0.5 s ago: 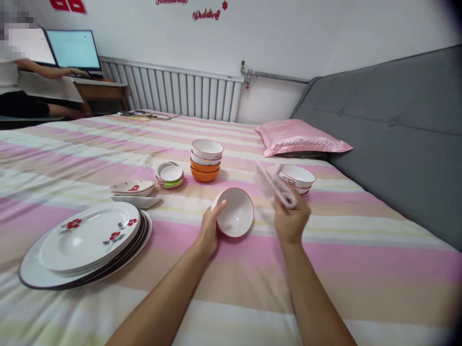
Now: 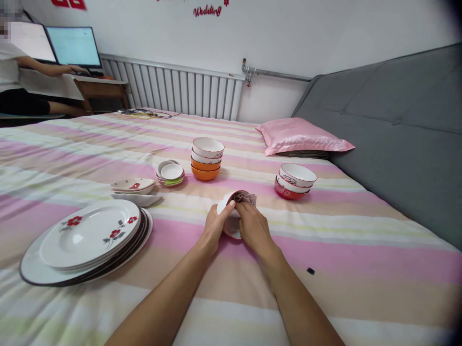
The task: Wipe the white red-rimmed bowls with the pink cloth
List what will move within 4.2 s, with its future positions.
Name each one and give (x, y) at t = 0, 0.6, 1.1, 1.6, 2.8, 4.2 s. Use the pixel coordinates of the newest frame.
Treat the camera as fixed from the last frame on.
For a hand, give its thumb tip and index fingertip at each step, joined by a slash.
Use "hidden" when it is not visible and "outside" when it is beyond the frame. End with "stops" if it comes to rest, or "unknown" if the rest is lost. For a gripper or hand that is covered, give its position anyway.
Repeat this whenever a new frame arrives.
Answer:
white red-rimmed bowl: (234, 213) (238, 213) (240, 217) (238, 219) (238, 204) (250, 206)
pink cloth: (243, 199) (233, 226) (249, 209) (248, 208) (248, 221) (278, 218)
left hand: (234, 202)/(235, 202) (234, 200)/(233, 208) (242, 206)/(234, 204) (232, 202)/(234, 204) (248, 223)/(222, 189) (227, 200)/(233, 197)
right hand: (243, 215)/(232, 202) (227, 215)/(227, 218) (249, 202)/(250, 199) (257, 203)/(255, 196) (256, 192)/(243, 189) (265, 192)/(259, 190)

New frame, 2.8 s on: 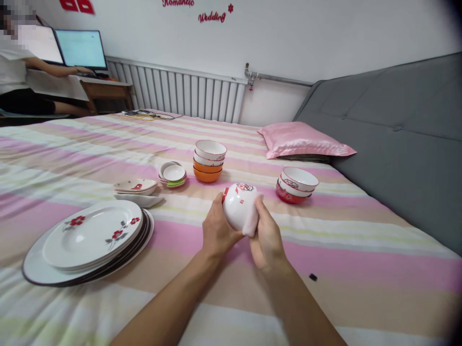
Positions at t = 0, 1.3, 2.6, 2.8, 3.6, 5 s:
white red-rimmed bowl: (240, 207) (253, 209) (228, 208) (230, 209) (231, 209) (235, 215)
pink cloth: (250, 224) (280, 222) (242, 214) (242, 208) (236, 204) (263, 207)
left hand: (250, 227)/(225, 191) (230, 203)/(235, 200) (204, 198)/(222, 192) (209, 199)/(229, 193) (227, 212)/(230, 236) (193, 192)/(234, 188)
right hand: (259, 195)/(246, 192) (268, 196)/(261, 194) (252, 204)/(235, 196) (231, 217)/(236, 193) (233, 218)/(229, 198) (269, 194)/(252, 185)

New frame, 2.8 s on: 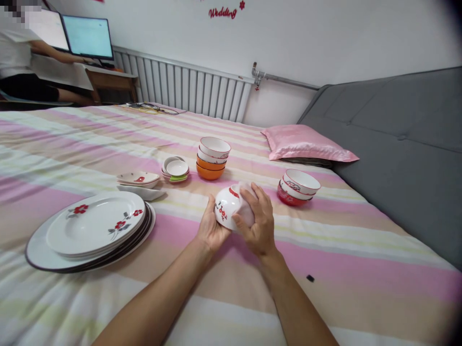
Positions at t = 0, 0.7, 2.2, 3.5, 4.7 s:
white red-rimmed bowl: (232, 207) (236, 206) (239, 212) (235, 210) (263, 236)
pink cloth: (246, 206) (241, 201) (267, 206) (238, 201) (265, 204)
left hand: (213, 195)/(233, 191) (233, 208)/(233, 232) (198, 187)/(238, 186) (226, 203)/(245, 223) (265, 250)/(246, 254)
right hand: (235, 214)/(241, 190) (237, 215)/(234, 195) (274, 193)/(257, 184) (234, 217)/(234, 195) (266, 198)/(254, 196)

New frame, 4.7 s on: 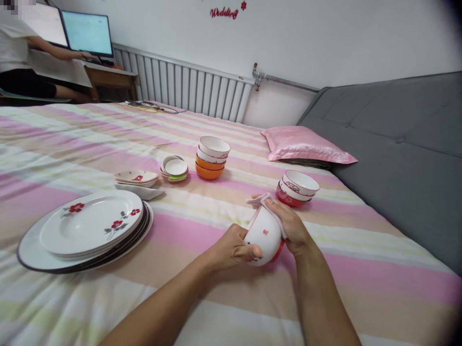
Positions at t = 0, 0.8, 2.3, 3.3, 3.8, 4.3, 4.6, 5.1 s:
white red-rimmed bowl: (263, 236) (237, 209) (232, 210) (256, 234) (240, 212) (247, 217) (240, 219) (240, 211)
pink cloth: (266, 205) (265, 206) (235, 203) (262, 205) (261, 231) stops
left hand: (266, 252)/(245, 255) (195, 193)/(234, 188) (223, 203)/(240, 224) (252, 241)/(242, 250) (207, 199)/(241, 195) (238, 211)/(249, 218) (225, 194)/(234, 195) (229, 195)/(239, 197)
right hand: (266, 199)/(254, 196) (273, 197)/(258, 185) (232, 218)/(230, 196) (260, 198)/(250, 196) (262, 196)/(252, 199) (257, 199)/(241, 203) (254, 202)/(245, 202) (259, 200)/(250, 198)

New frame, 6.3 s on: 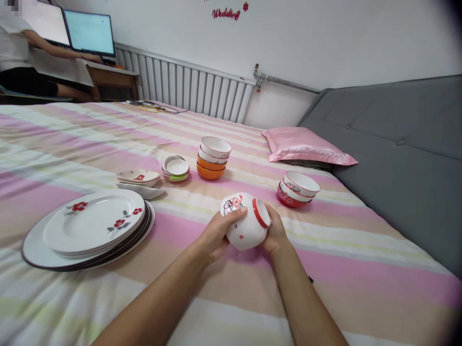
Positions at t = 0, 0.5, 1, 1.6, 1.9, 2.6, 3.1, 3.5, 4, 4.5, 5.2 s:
white red-rimmed bowl: (245, 220) (249, 214) (255, 212) (246, 220) (246, 221) (250, 215) (252, 213) (246, 219) (251, 215) (249, 215) (247, 217)
left hand: (247, 206)/(251, 205) (268, 232)/(261, 220) (273, 244)/(261, 244) (263, 230)/(262, 219) (263, 242)/(261, 223) (272, 247)/(263, 233) (265, 248)/(254, 241) (264, 235)/(259, 229) (266, 247)/(258, 241) (265, 249)/(257, 236) (263, 239)/(252, 234)
right hand: (257, 204)/(248, 203) (259, 202)/(248, 202) (258, 198)/(247, 205) (255, 203)/(246, 205) (257, 204)/(251, 204) (260, 200)/(254, 204) (258, 200)/(244, 204) stops

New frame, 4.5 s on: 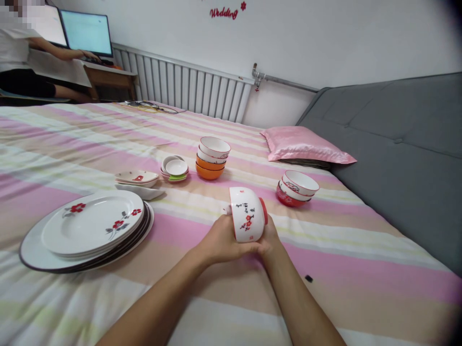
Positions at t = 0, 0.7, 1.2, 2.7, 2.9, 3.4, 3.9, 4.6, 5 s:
white red-rimmed bowl: (248, 214) (246, 216) (249, 213) (229, 201) (236, 209) (230, 209) (231, 210) (233, 211) (233, 213)
pink cloth: (227, 210) (226, 210) (225, 209) (255, 205) (264, 199) (254, 198) (255, 199) (259, 201) (266, 205)
left hand: (263, 248)/(255, 236) (261, 238)/(251, 233) (260, 244)/(252, 238) (244, 213)/(242, 212) (247, 219)/(245, 218) (240, 211)/(239, 210) (239, 211)/(240, 208) (241, 214)/(242, 212) (239, 211)/(240, 207)
right hand: (254, 201)/(240, 205) (252, 202)/(241, 205) (257, 197)/(236, 203) (268, 195)/(261, 192) (267, 193)/(261, 188) (254, 201)/(247, 193) (256, 202)/(250, 200) (261, 199)/(254, 199) (273, 199)/(270, 205)

